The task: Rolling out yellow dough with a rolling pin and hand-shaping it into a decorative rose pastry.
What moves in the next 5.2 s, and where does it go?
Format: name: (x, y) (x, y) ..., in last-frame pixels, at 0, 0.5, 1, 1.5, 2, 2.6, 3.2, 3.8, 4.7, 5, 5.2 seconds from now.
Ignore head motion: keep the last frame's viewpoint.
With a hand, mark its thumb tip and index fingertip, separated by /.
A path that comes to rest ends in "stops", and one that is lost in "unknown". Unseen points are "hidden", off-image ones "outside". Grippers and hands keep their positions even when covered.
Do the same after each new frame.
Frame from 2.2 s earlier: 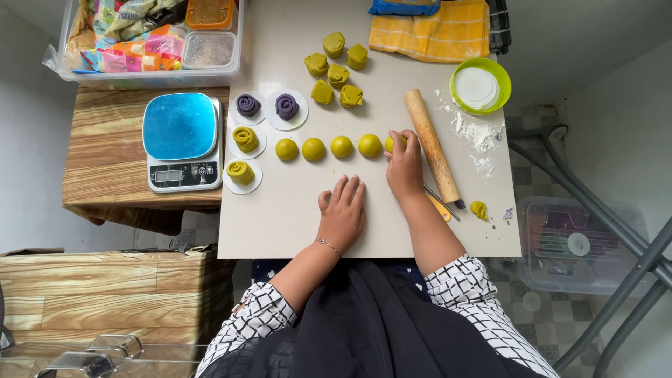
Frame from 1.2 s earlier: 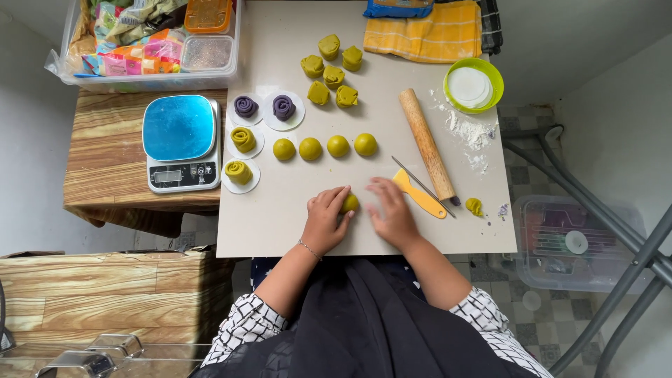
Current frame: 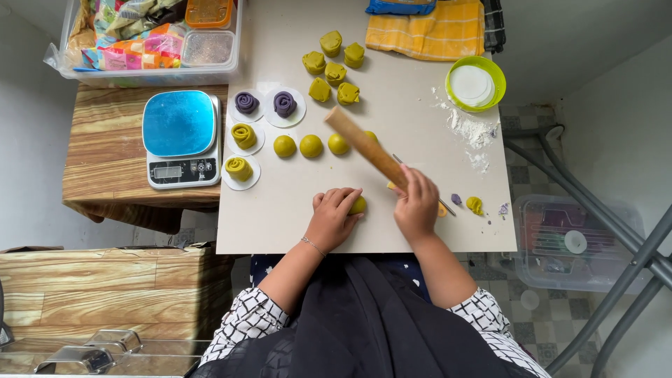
wooden rolling pin: (373, 153) (365, 171) (354, 200) (354, 207) (351, 204) (351, 193) (351, 211) (350, 201) (348, 196) (351, 207) (349, 192)
left hand: (361, 214)/(360, 191) (364, 221)/(359, 192) (328, 192)/(324, 190) (331, 194)/(323, 174) (329, 195)/(313, 172) (334, 169)/(312, 146) (332, 209)/(314, 183) (333, 190)/(314, 170) (330, 186)/(310, 163) (332, 209)/(313, 183) (331, 176)/(311, 153)
right hand: (393, 187)/(404, 168) (396, 191)/(395, 173) (379, 209)/(369, 194) (373, 188)/(380, 164) (372, 189)/(380, 163) (374, 169)/(384, 143) (373, 207)/(380, 181) (367, 188)/(376, 164) (366, 180)/(378, 152) (369, 204)/(378, 177) (368, 174)/(380, 147)

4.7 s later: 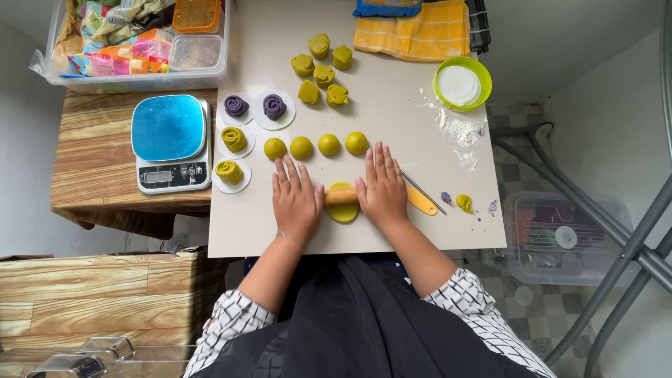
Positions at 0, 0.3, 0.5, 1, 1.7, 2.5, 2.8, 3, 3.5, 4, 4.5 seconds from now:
wooden rolling pin: (340, 196) (343, 208) (341, 193) (342, 205) (340, 196) (341, 205) (344, 208) (344, 195) (341, 210) (340, 194) (339, 191)
left hand: (322, 187)/(301, 164) (324, 210)/(305, 185) (322, 177)/(302, 155) (325, 209)/(302, 184) (321, 189)/(303, 166) (322, 210)/(305, 185) (319, 200)/(308, 181) (321, 169)/(311, 143) (322, 211)/(307, 184) (317, 174)/(297, 147) (317, 172)/(298, 144)
right hand: (357, 181)/(369, 152) (360, 204)/(369, 177) (359, 175)/(370, 147) (361, 201)/(373, 174) (359, 185)/(370, 158) (360, 203)/(370, 177) (367, 188)/(376, 167) (366, 160)/(377, 138) (355, 207)/(361, 176) (361, 164)/(374, 139) (361, 165)/(374, 138)

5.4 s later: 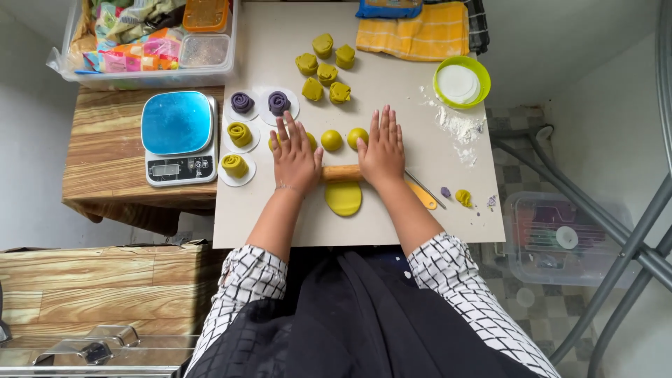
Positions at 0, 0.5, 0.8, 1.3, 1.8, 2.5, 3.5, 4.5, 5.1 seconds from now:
wooden rolling pin: (341, 173) (342, 187) (340, 179) (345, 196) (345, 190) (343, 190) (345, 204) (345, 211) (345, 204)
left hand: (322, 147)/(299, 124) (324, 180)/(306, 155) (322, 161)/(302, 137) (320, 195)/(314, 183) (325, 171)/(312, 146) (322, 165)/(305, 144) (325, 203)/(310, 179) (327, 220)/(312, 192) (324, 207)/(311, 182)
right hand: (359, 140)/(376, 113) (362, 173)/(373, 148) (358, 155)/(373, 126) (367, 195)/(375, 173) (365, 162)/(377, 138) (365, 160)/(377, 134) (367, 195)/(374, 169) (368, 213)/(378, 187) (366, 201)/(376, 175)

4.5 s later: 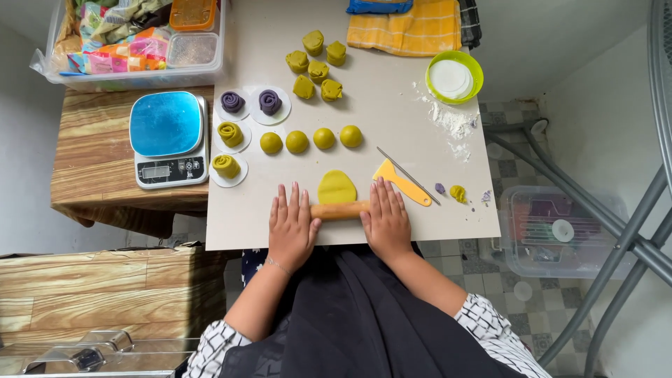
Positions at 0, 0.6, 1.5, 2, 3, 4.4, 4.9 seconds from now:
wooden rolling pin: (339, 211) (338, 204) (338, 207) (337, 196) stops
left hand: (320, 220)/(305, 192) (318, 207)/(304, 182) (319, 218)/(304, 189) (315, 191)/(303, 173) stops
right hand: (362, 212)/(372, 186) (360, 200)/(369, 174) (361, 208)/(367, 181) (360, 187)/(367, 165) (361, 190)/(366, 169) stops

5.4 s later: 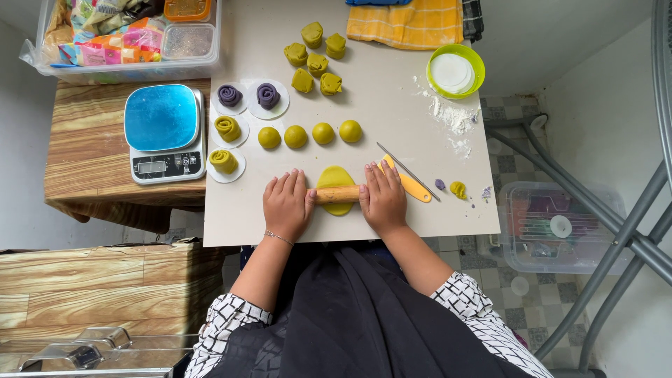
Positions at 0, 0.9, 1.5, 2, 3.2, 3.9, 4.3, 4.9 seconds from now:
wooden rolling pin: (337, 195) (337, 204) (337, 197) (336, 185) (336, 196) (335, 194) (334, 170) (333, 169)
left hand: (315, 191)/(302, 173) (318, 215)/(301, 186) (316, 209)/(299, 177) (313, 183)/(295, 155) (318, 211)/(299, 181) (319, 205)/(298, 175) (311, 152)/(288, 127) (311, 150)/(286, 125)

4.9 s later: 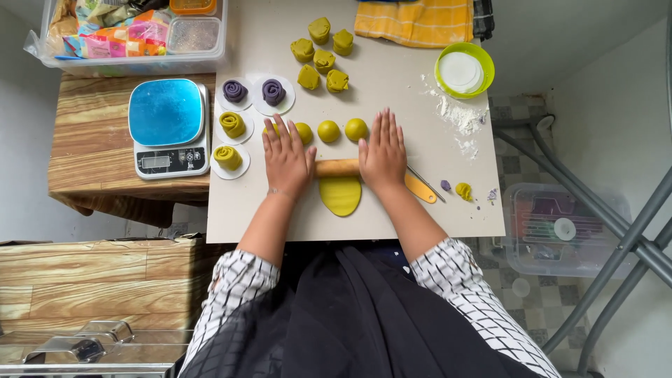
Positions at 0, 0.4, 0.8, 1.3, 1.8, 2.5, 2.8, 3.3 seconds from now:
wooden rolling pin: (337, 168) (336, 183) (337, 167) (337, 173) (338, 192) (341, 200) (340, 188) (341, 212)
left hand: (315, 148)/(291, 123) (318, 189)/(295, 162) (315, 150)/(290, 125) (314, 168)/(295, 141) (307, 185)/(300, 167) (316, 186)/(301, 163) (312, 163)/(293, 138) (320, 215)/(303, 186)
right hand: (362, 141)/(377, 116) (362, 179)/(372, 153) (360, 141)/(375, 117) (357, 160)/(369, 133) (365, 186)/(374, 161) (364, 180)/(373, 157) (365, 150)/(380, 124) (366, 206)/(375, 179)

